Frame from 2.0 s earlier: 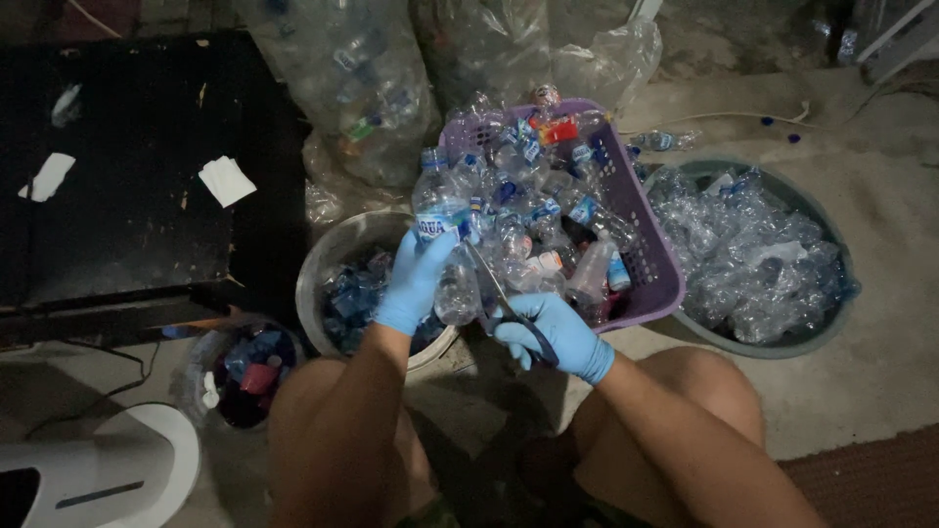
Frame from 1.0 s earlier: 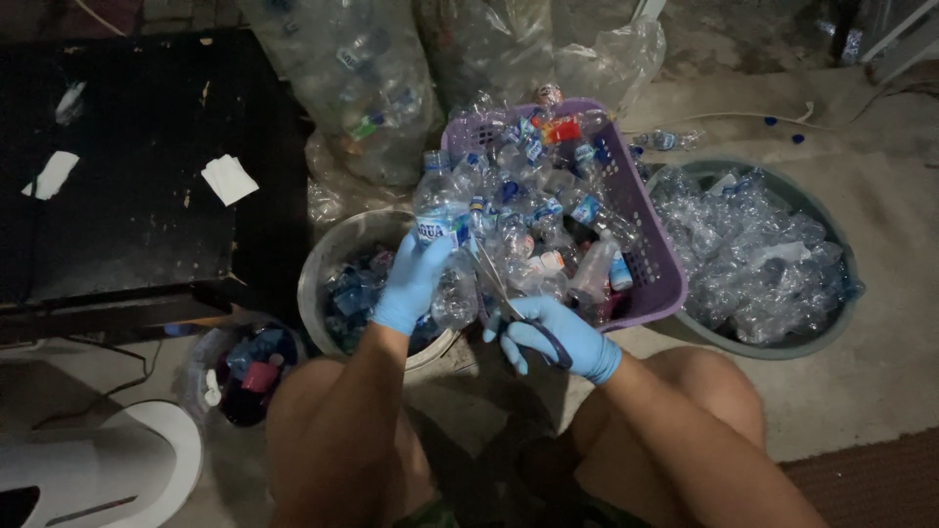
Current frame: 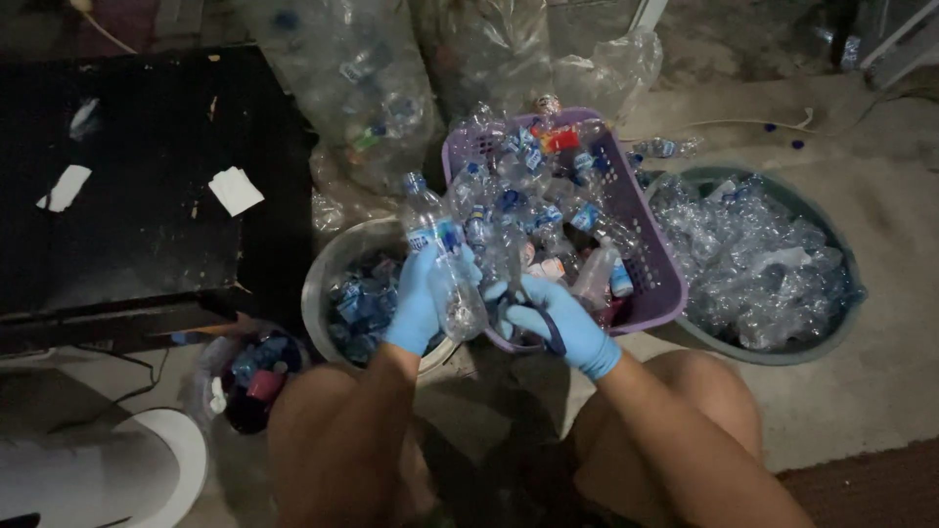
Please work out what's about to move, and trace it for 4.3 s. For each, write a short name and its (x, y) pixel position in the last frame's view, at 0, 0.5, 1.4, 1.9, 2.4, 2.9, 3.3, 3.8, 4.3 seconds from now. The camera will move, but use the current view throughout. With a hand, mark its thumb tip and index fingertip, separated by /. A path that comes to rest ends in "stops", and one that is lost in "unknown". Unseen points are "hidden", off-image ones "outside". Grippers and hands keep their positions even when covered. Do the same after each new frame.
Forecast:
clear plastic water bottle: (442, 258) (434, 256) (434, 246) (481, 248) (482, 251) (473, 249) (470, 256) (474, 265) (467, 273)
dark-handled scissors: (521, 296) (509, 300) (518, 337) (518, 348) stops
blue bottle label: (434, 238) (429, 235) (427, 223) (476, 227) (476, 229) (469, 232) (457, 236) (465, 247) (465, 245)
left hand: (442, 239)/(445, 241) (412, 235)/(459, 230) (418, 224)/(439, 219) (469, 238)/(459, 216) (471, 248)/(460, 245) (482, 251)/(450, 254) (486, 250)/(468, 229) (498, 254)/(480, 233) (464, 247)/(475, 236)
right hand: (498, 310)/(496, 311) (523, 330)/(533, 311) (533, 328)/(537, 323) (461, 296)/(495, 213) (457, 292)/(502, 210) (460, 299)/(496, 218) (467, 291)/(485, 230) (500, 256)/(498, 256) (496, 260)/(505, 254)

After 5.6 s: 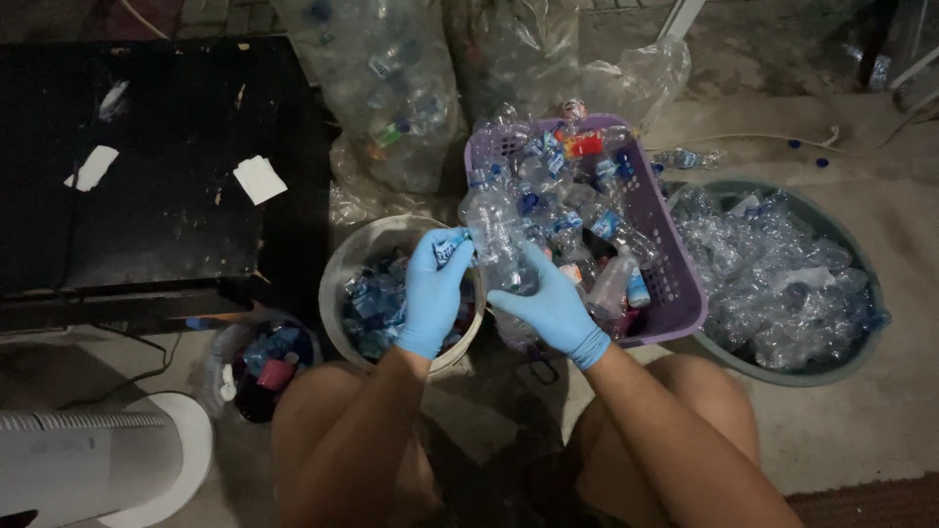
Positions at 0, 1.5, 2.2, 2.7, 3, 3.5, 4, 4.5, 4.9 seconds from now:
clear plastic water bottle: (500, 257) (504, 253) (494, 260) (455, 358) (459, 336) (483, 270) (480, 264) (474, 283) (471, 273)
left hand: (475, 244)/(464, 235) (442, 280)/(416, 239) (419, 233)/(447, 190) (420, 253)/(498, 203) (413, 275)/(482, 246) (486, 217)/(482, 215) (499, 233)/(478, 233) (446, 228)/(482, 217) (459, 213)/(478, 219)
right hand: (488, 297)/(522, 243) (497, 285)/(523, 245) (514, 268)/(469, 268) (478, 331)/(422, 352) (474, 318)/(441, 335) (461, 275)/(462, 285) (465, 288)/(480, 289) (478, 281)/(467, 313) (479, 277)/(453, 305)

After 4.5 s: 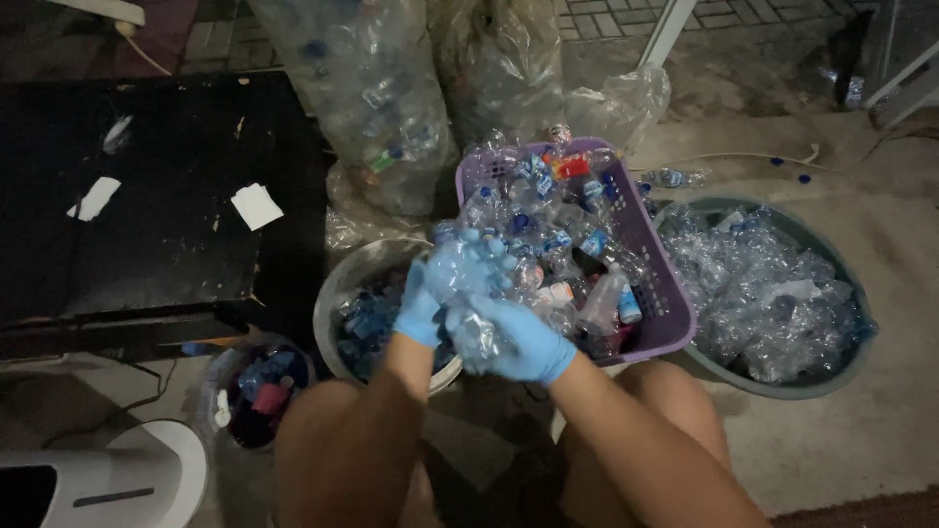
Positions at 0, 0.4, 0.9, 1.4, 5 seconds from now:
left hand: (442, 245)/(477, 234) (454, 231)/(473, 236) (488, 273)/(478, 259) (481, 274)/(471, 275) (484, 327)/(451, 289)
right hand: (474, 294)/(463, 324) (474, 290)/(450, 317) (464, 321)/(472, 317) (481, 328)/(489, 328) (758, 338)/(796, 323)

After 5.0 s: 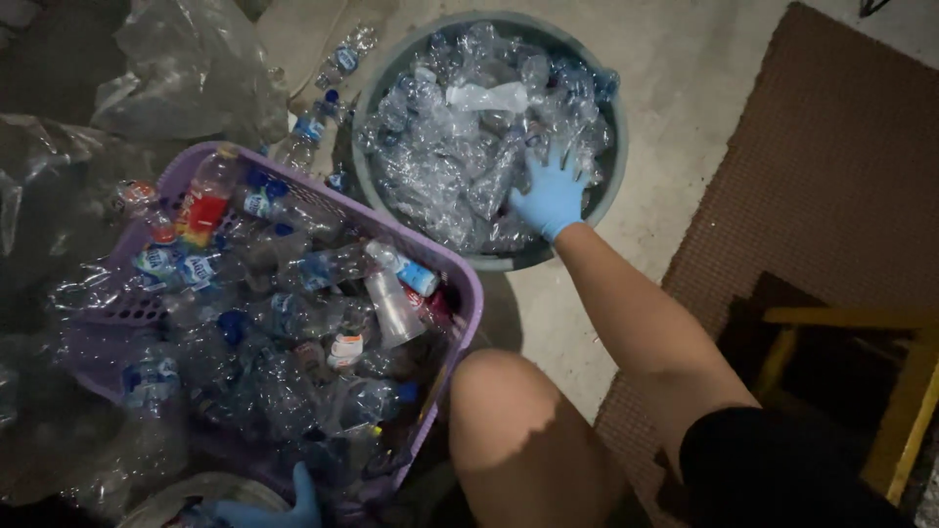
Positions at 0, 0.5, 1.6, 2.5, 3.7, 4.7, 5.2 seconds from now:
left hand: (295, 469)/(210, 502) (298, 463)/(209, 491) (295, 458)/(207, 483) (303, 486)/(210, 515) (277, 489)/(202, 511) (286, 486)/(212, 507) (278, 488)/(209, 499)
right hand: (513, 195)/(527, 147) (464, 198)/(467, 151) (503, 161)/(528, 117) (282, 369)/(244, 337) (350, 291)/(370, 261) (238, 291)/(243, 274) (117, 385)/(57, 351)

